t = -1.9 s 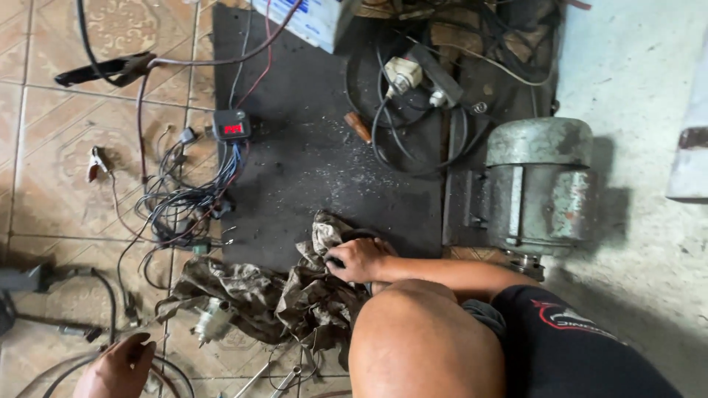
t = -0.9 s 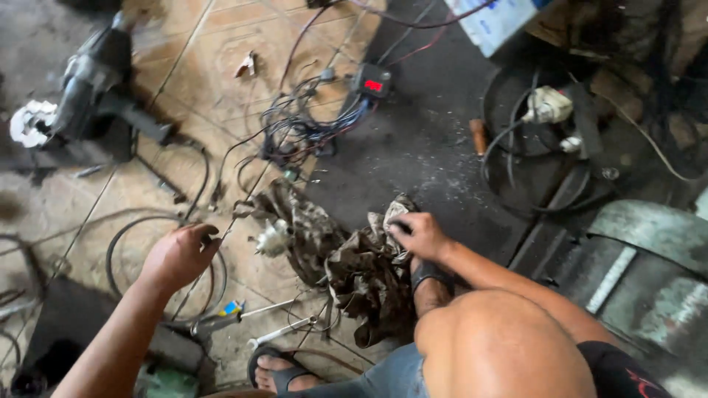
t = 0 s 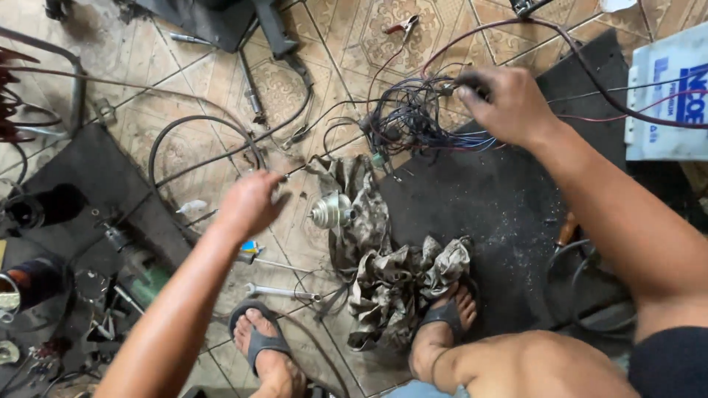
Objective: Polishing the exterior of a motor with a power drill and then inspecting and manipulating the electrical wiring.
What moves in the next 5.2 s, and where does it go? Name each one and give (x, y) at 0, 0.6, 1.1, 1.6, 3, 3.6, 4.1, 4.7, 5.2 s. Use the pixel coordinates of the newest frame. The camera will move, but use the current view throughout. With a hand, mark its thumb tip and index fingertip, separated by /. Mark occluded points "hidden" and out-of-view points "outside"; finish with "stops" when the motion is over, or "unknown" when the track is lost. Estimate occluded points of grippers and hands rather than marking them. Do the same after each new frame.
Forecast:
red alligator clip with red lead: (403, 27) hidden hidden (411, 105) (418, 165) (410, 163) (401, 151) (412, 142) (413, 146)
short black wire: (290, 174) (331, 135) (364, 104) (351, 105) (362, 142) (364, 138) (365, 144) (385, 88) (401, 75)
left hand: (286, 195)/(280, 184) (363, 201)/(346, 150) (363, 132)/(353, 116) (352, 113)/(348, 109) (354, 79)/(351, 76) (361, 87)/(358, 83) (350, 91)/(357, 84) (388, 114)/(385, 111) (391, 129)/(390, 127)
right hand: (465, 92)/(460, 79) (399, 44)/(412, 32) outside (433, 130)/(416, 113) (423, 181)/(427, 144) (408, 193)/(421, 142) (391, 154)/(386, 150) (408, 142)/(399, 136) (405, 162)/(398, 121)

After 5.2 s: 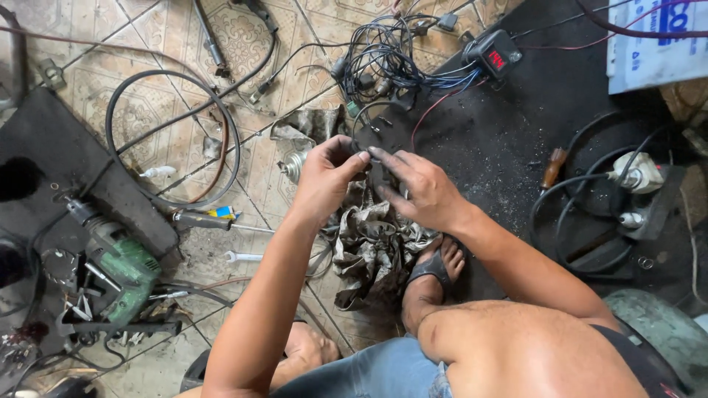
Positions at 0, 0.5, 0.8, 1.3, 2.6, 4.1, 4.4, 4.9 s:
small silver motor: (293, 167) (293, 167) (293, 167) (293, 167) (329, 161) (315, 167) stops
red alligator clip with red lead: (387, 172) (386, 174) (387, 172) (387, 204) (375, 206) stops
short black wire: (374, 105) (351, 102) (352, 109) (343, 154) (362, 164) (348, 174) stops
left hand: (365, 156)/(363, 153) (351, 147)/(348, 142) (352, 150)/(348, 144) (350, 166)/(348, 160) (347, 183)/(330, 160) (336, 189)/(321, 167) stops
right hand: (380, 188)/(374, 150) (382, 192)/(388, 157) (384, 190)/(390, 159) (383, 221)/(387, 186) (365, 163)/(365, 159) (346, 169)/(347, 167) stops

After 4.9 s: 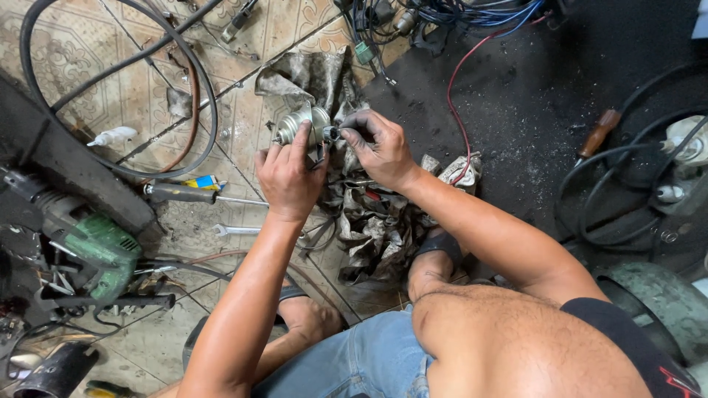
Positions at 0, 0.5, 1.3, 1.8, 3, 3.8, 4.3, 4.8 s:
small silver motor: (302, 125) (305, 125) (316, 126) (297, 102) stops
short black wire: (341, 130) (342, 130) (343, 131) (332, 155) (320, 132) (328, 132) (331, 132) (341, 135)
black alligator clip with black lead: (237, 23) (237, 23) (237, 23) (237, 23) hidden (371, 101) (364, 86) (385, 88)
left hand: (325, 144)/(308, 119) (326, 145)/(309, 119) (328, 143)/(312, 118) (342, 154)/(318, 143) (323, 133)/(317, 125) (332, 136)/(327, 131) (333, 136)/(328, 131) (347, 137)/(339, 129)
right hand: (342, 128)/(343, 127) (343, 129)/(344, 130) (341, 131)/(345, 125) (337, 145)/(332, 140) outside (385, 94)/(375, 83) (381, 84)/(380, 77) (396, 96)/(402, 78)

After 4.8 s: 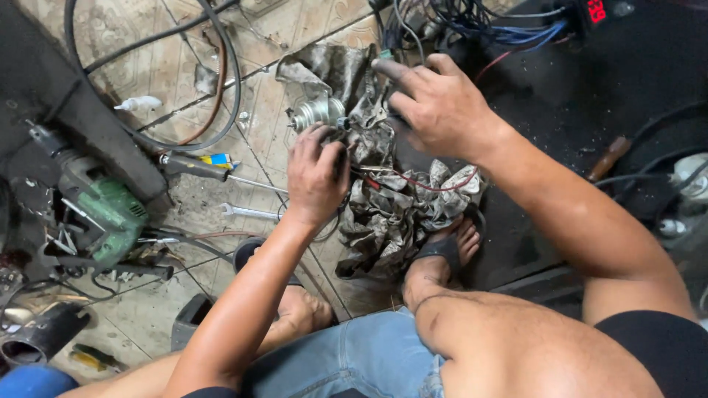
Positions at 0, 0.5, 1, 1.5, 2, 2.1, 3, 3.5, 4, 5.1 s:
small silver motor: (319, 115) (321, 117) (318, 115) (329, 112) (323, 107) (323, 107) (338, 148) stops
short black wire: (342, 149) (360, 157) (359, 154) (364, 152) (363, 143) (362, 144) (389, 165) (392, 166) (390, 169) (385, 171)
black alligator clip with black lead: (389, 111) (379, 114) (374, 111) (374, 104) (387, 135) stops
left hand: (347, 152)/(341, 143) (361, 151)/(356, 144) (362, 149)/(356, 140) (369, 150)/(362, 140) (367, 140)/(365, 141) (362, 142)/(361, 141) (359, 172)/(349, 154) (355, 172)/(353, 151) (356, 175)/(357, 154) (358, 165)/(357, 145)
right hand: (396, 118)/(403, 103) (413, 107)/(411, 97) (400, 107)/(407, 97) (415, 111)/(409, 92) (353, 171)/(352, 150) (357, 163)/(351, 149) (384, 163)/(382, 160) (380, 164)/(384, 163) (377, 167)/(380, 165) (374, 170)/(377, 169)

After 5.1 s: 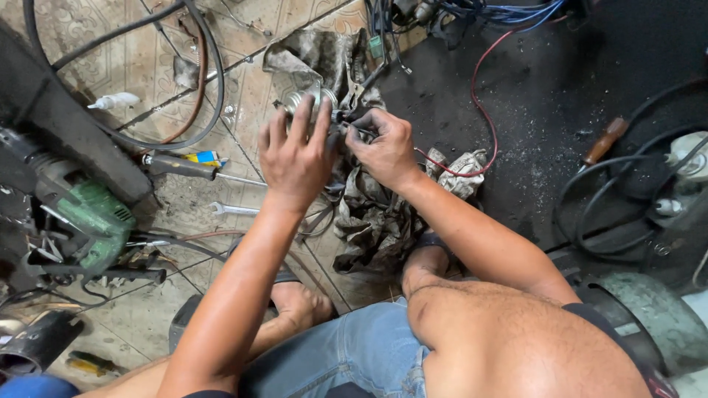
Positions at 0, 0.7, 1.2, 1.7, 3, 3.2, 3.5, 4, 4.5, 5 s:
small silver motor: (310, 107) (318, 113) (327, 111) (328, 116) (299, 94) stops
red alligator clip with red lead: hidden hidden hidden hidden (398, 146) (402, 148) (409, 152) (421, 160) (434, 167) (434, 167)
short black wire: (363, 132) (373, 130) (377, 120) (377, 124) (380, 157) (378, 160) (380, 169) (383, 166) (401, 154) (419, 167)
left hand: (332, 123)/(330, 100) (330, 129)/(318, 106) (328, 142)/(305, 96) (347, 141)/(306, 103) (375, 166)/(374, 170) (375, 166)/(374, 169) (373, 176)/(373, 162) (384, 172)/(379, 179) (372, 174)/(378, 178) (362, 159)/(370, 169)
right hand: (351, 130)/(354, 129) (357, 127)/(360, 126) (360, 119)/(366, 117) (368, 122)/(372, 121) (397, 165)/(385, 160) (390, 164)/(388, 158) (390, 169)/(388, 179) (391, 165)/(391, 163) (412, 144)/(397, 128) (373, 154)/(372, 146)

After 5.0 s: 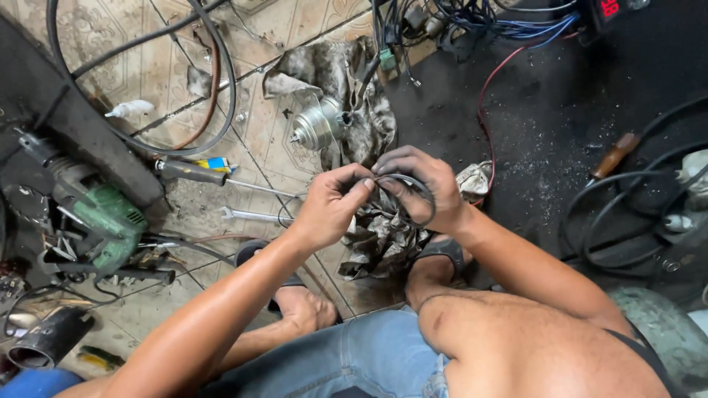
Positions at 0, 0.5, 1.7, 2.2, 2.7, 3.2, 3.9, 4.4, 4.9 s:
short black wire: (425, 193) (390, 151) (384, 157) (378, 157) (380, 157) stops
left hand: (368, 183)/(376, 193) (339, 148)/(299, 141) (347, 146)/(305, 118) (341, 147)/(300, 120) stops
right hand: (380, 179)/(380, 172) (365, 129)/(367, 126) (365, 134)/(369, 132) stops

